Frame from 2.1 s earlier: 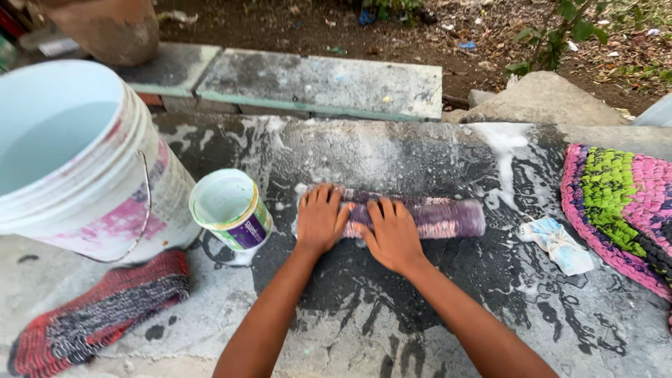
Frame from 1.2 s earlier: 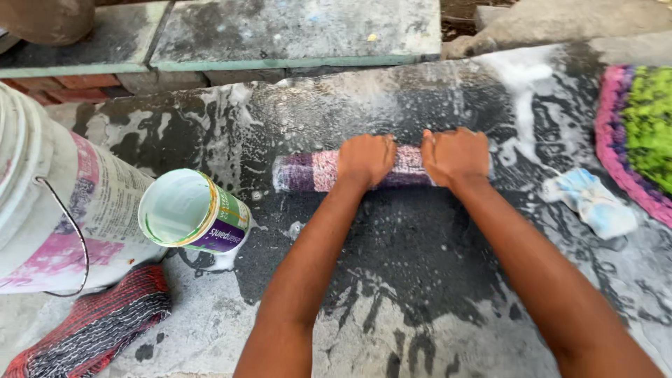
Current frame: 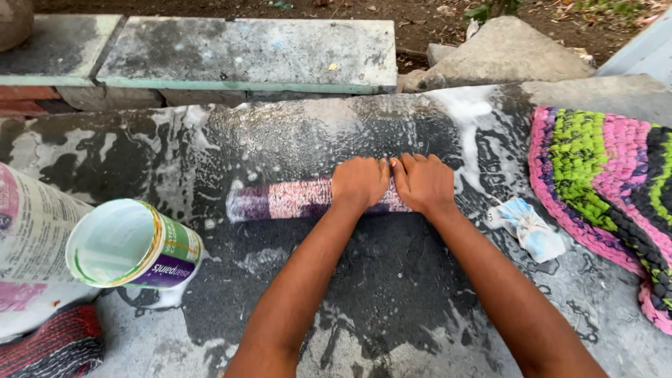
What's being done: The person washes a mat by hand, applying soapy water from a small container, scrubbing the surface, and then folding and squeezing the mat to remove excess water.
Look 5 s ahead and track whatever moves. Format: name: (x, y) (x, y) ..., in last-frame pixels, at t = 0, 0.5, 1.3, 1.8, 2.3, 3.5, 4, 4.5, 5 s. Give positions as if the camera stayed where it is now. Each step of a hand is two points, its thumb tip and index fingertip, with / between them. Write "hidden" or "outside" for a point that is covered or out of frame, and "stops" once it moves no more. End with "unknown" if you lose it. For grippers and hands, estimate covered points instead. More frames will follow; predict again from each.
purple and pink striped mat: (338, 197) (338, 214) (340, 192) (340, 214) (340, 224) (335, 218) (340, 181) (331, 187) (342, 198)
left hand: (385, 158)/(371, 175) (390, 213)/(377, 197) (296, 167)/(285, 175) (298, 206)/(283, 202) (310, 219)/(292, 197) (281, 230)/(276, 201) (290, 159)/(279, 170) (281, 188)/(271, 174) (359, 188)/(336, 163)
right hand: (395, 162)/(404, 167) (396, 216)/(409, 188) (356, 165)/(375, 172) (363, 207)/(377, 186) (315, 226)/(331, 186) (359, 237)/(367, 206) (365, 150)/(387, 161) (362, 198)/(379, 163) (397, 171)/(404, 163)

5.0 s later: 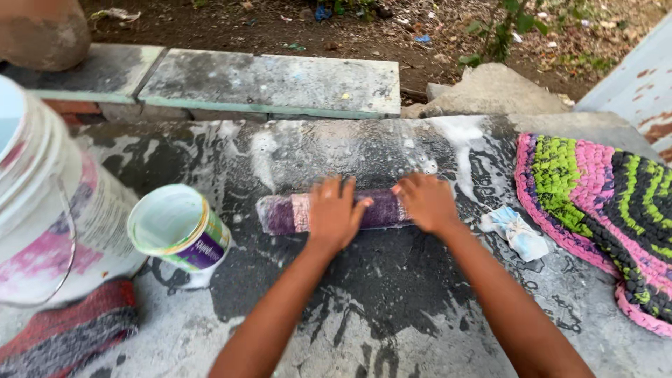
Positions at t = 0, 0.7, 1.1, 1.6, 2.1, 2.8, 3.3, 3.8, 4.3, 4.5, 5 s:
purple and pink striped mat: (353, 210) (348, 201) (348, 217) (347, 233) (344, 204) (360, 230) (352, 195) (352, 213) (350, 217) (350, 203) (349, 200)
left hand: (368, 200)/(349, 179) (368, 177)/(351, 189) (374, 215)/(358, 210) (382, 222)/(372, 208) (376, 184)/(363, 191) (360, 243)/(345, 215) (330, 177)/(319, 185) (337, 215)/(321, 203) (318, 226)/(296, 192) (314, 198)/(295, 195) (314, 187)/(298, 187)
right hand: (400, 187)/(405, 181) (394, 176)/(404, 184) (397, 215)/(409, 193) (387, 217)/(397, 209) (383, 179)/(392, 190) (414, 229)/(419, 215) (395, 164)/(404, 179) (405, 209)/(413, 196) (330, 220)/(342, 182) (331, 195)/(345, 189) (337, 182)/(347, 185)

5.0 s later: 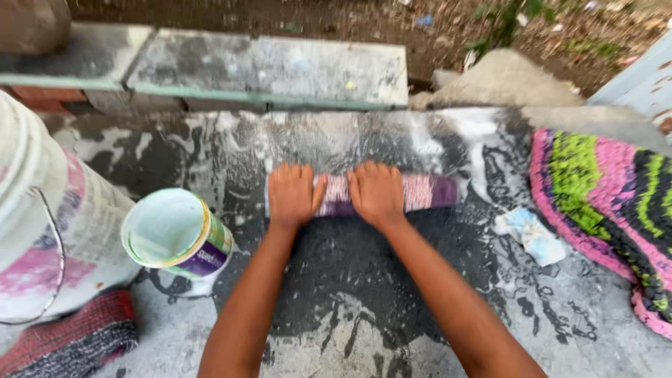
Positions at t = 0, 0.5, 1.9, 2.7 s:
purple and pink striped mat: (362, 194) (369, 223) (363, 203) (369, 216)
left hand: (326, 180)/(308, 179) (326, 254)/(300, 223) (311, 197)/(300, 193) (288, 200)/(274, 191)
right hand: (350, 175)/(360, 178) (372, 246)/(378, 218) (327, 199)/(333, 179) (357, 222)/(358, 216)

